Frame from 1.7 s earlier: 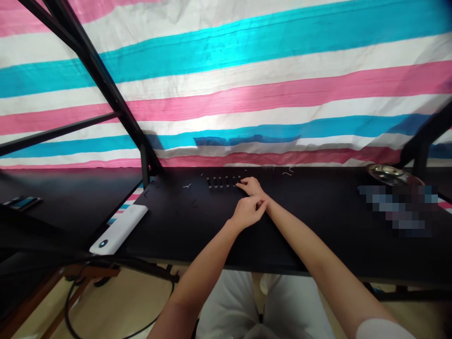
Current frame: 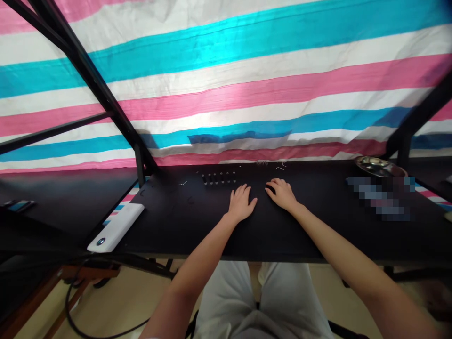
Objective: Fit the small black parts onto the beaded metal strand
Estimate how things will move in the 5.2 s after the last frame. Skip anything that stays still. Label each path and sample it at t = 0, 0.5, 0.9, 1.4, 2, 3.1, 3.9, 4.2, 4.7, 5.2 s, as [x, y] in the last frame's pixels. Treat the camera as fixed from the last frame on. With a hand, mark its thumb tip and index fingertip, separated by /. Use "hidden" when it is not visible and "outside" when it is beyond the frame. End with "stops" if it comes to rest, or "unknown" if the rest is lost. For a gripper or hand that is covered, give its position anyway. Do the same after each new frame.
small black tube 1: [234, 177] [234, 177] [234, 177] [234, 177] [234, 177] [235, 179] [250, 183] [245, 181] [248, 185] [250, 188]
right hand: [266, 189]/[265, 184] [270, 190]/[274, 181] [270, 190]/[273, 181] unknown

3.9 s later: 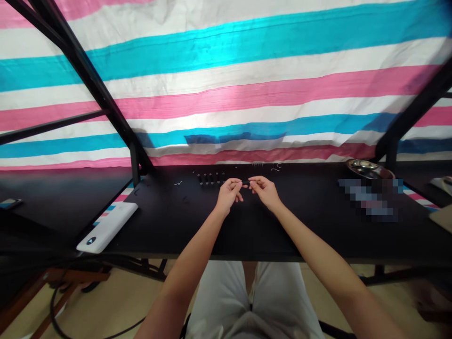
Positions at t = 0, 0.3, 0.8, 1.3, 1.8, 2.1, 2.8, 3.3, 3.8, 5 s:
small black tube 1: [244, 183] [239, 181] [242, 184] [244, 188] [248, 192] [274, 174] stops
small black tube 2: [223, 177] [223, 177] [223, 177] [223, 177] [223, 177] [223, 177] [223, 177] [223, 177] [223, 177] [240, 186]
small clear insert 1: hidden [248, 180] [246, 183] [244, 184] [249, 188] [257, 183] [271, 174] [277, 170] stops
left hand: [243, 182]/[240, 183] [236, 179]/[235, 182] [246, 186]/[242, 185] [248, 189]/[243, 189] [251, 192]/[245, 190] [247, 194]/[247, 192] [252, 200]/[253, 201] [252, 201]/[253, 202] [235, 191]/[229, 177] [244, 184]/[242, 186]
right hand: [250, 183]/[249, 181] [253, 180]/[252, 179] [250, 184]/[248, 183] [246, 192]/[243, 192] [246, 196]/[249, 198] [271, 175]/[273, 178] [274, 173]/[275, 173] [278, 174]/[277, 174] [280, 181]/[280, 180] [262, 178]/[261, 179]

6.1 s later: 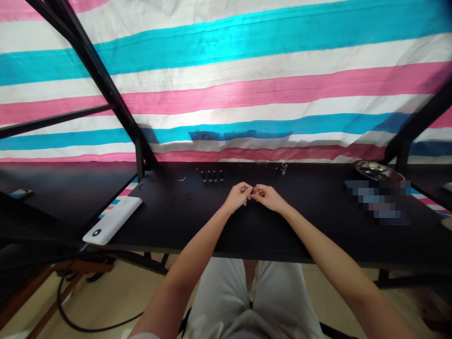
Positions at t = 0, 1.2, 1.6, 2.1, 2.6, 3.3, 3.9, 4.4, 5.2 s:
small black tube 2: [251, 192] [279, 173] [279, 174] [278, 174] [277, 174] [277, 174] hidden hidden hidden
small black tube 3: [221, 175] [221, 175] [221, 175] [221, 175] [221, 175] [221, 175] [220, 174] [245, 181] [238, 184]
small clear insert 2: [255, 191] hidden hidden hidden [284, 173] stops
left hand: [253, 188]/[252, 191] [249, 190]/[252, 189] [250, 190]/[253, 190] [250, 190]/[253, 190] [250, 191]/[253, 190] [245, 188]/[248, 184] [226, 182]/[220, 169] [246, 182]/[243, 181] [241, 177]/[236, 183]
right hand: [251, 196]/[254, 197] [278, 173]/[280, 175] [278, 173]/[279, 175] [278, 173]/[279, 175] [282, 177]/[284, 177] [283, 179]/[286, 179] [256, 188]/[258, 191] [255, 187]/[251, 182] [253, 189]/[249, 187]

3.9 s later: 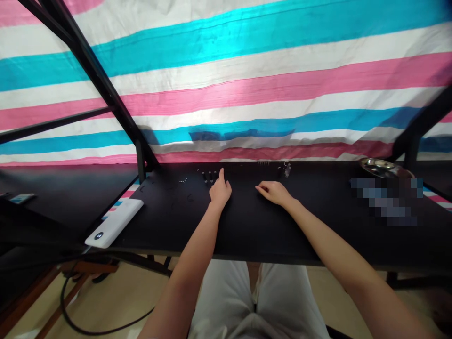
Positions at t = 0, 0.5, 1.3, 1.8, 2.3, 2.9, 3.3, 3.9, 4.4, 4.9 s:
small black tube 3: [222, 175] [247, 182] [239, 185] [241, 185] [253, 189] [282, 173] [281, 173] [280, 173] [280, 173] hidden
small clear insert 3: hidden hidden [251, 186] [259, 180] [256, 187] hidden hidden [287, 174] stops
left hand: [227, 182]/[222, 169] [247, 182]/[245, 181] [242, 178]/[238, 184] [246, 181]/[241, 184] [254, 187]/[251, 186] [249, 185]/[247, 185] [251, 186]/[249, 185] [252, 187]/[251, 186] [252, 192]/[252, 190] [219, 180]/[218, 170]
right hand: [258, 188]/[260, 191] [257, 187]/[253, 182] [255, 190]/[251, 187] [258, 186]/[255, 184] [255, 192]/[251, 191] [282, 176]/[282, 178] [281, 176]/[282, 178] [285, 177]/[286, 178] [285, 180]/[288, 180] [288, 194]/[290, 193]

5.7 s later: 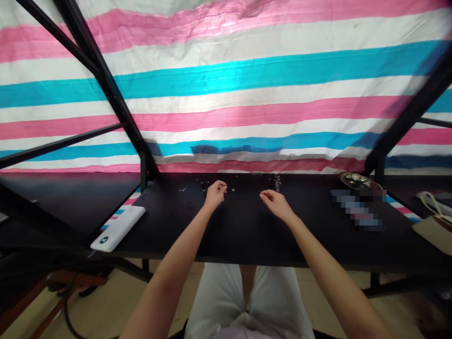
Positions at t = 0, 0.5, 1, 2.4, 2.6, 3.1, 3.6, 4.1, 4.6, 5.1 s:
small black tube 4: [227, 189] [242, 195] [244, 196] [237, 198] [236, 199] [229, 198] [241, 200] [245, 202] [272, 186] [271, 185]
left hand: [225, 187]/[226, 187] [241, 197]/[238, 195] [242, 199]/[239, 196] [237, 193]/[237, 204] [237, 194]/[236, 202] [232, 191]/[231, 198] [246, 201]/[242, 201] [244, 200]/[242, 200] stops
right hand: [261, 196]/[260, 195] [248, 194]/[248, 196] [251, 197]/[248, 196] [248, 200]/[246, 199] [245, 203]/[243, 201] [247, 205]/[245, 205] [245, 205]/[243, 204] [247, 205]/[246, 206] [271, 190]/[272, 192] [271, 190]/[272, 192]

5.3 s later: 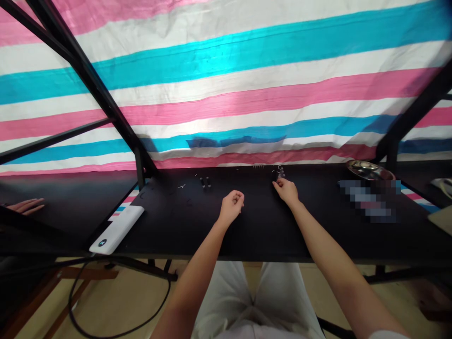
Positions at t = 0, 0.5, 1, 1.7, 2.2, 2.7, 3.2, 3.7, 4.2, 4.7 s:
small black tube 5: [208, 182] [208, 182] [208, 182] [208, 182] [209, 178] [250, 192] [249, 191] [248, 191] [244, 191] [242, 191]
left hand: [244, 197]/[243, 199] [244, 197]/[243, 199] [244, 198]/[244, 200] [236, 193]/[235, 189] [212, 181]/[211, 179] [249, 191]/[248, 190] [250, 192]/[246, 190] [248, 191]/[246, 193] [244, 191]/[245, 198] [243, 187]/[245, 199]
right hand: [274, 183]/[275, 184] [280, 186]/[280, 186] [279, 187]/[284, 187] [271, 193]/[274, 195] [272, 193]/[274, 195] [254, 192]/[252, 192] stops

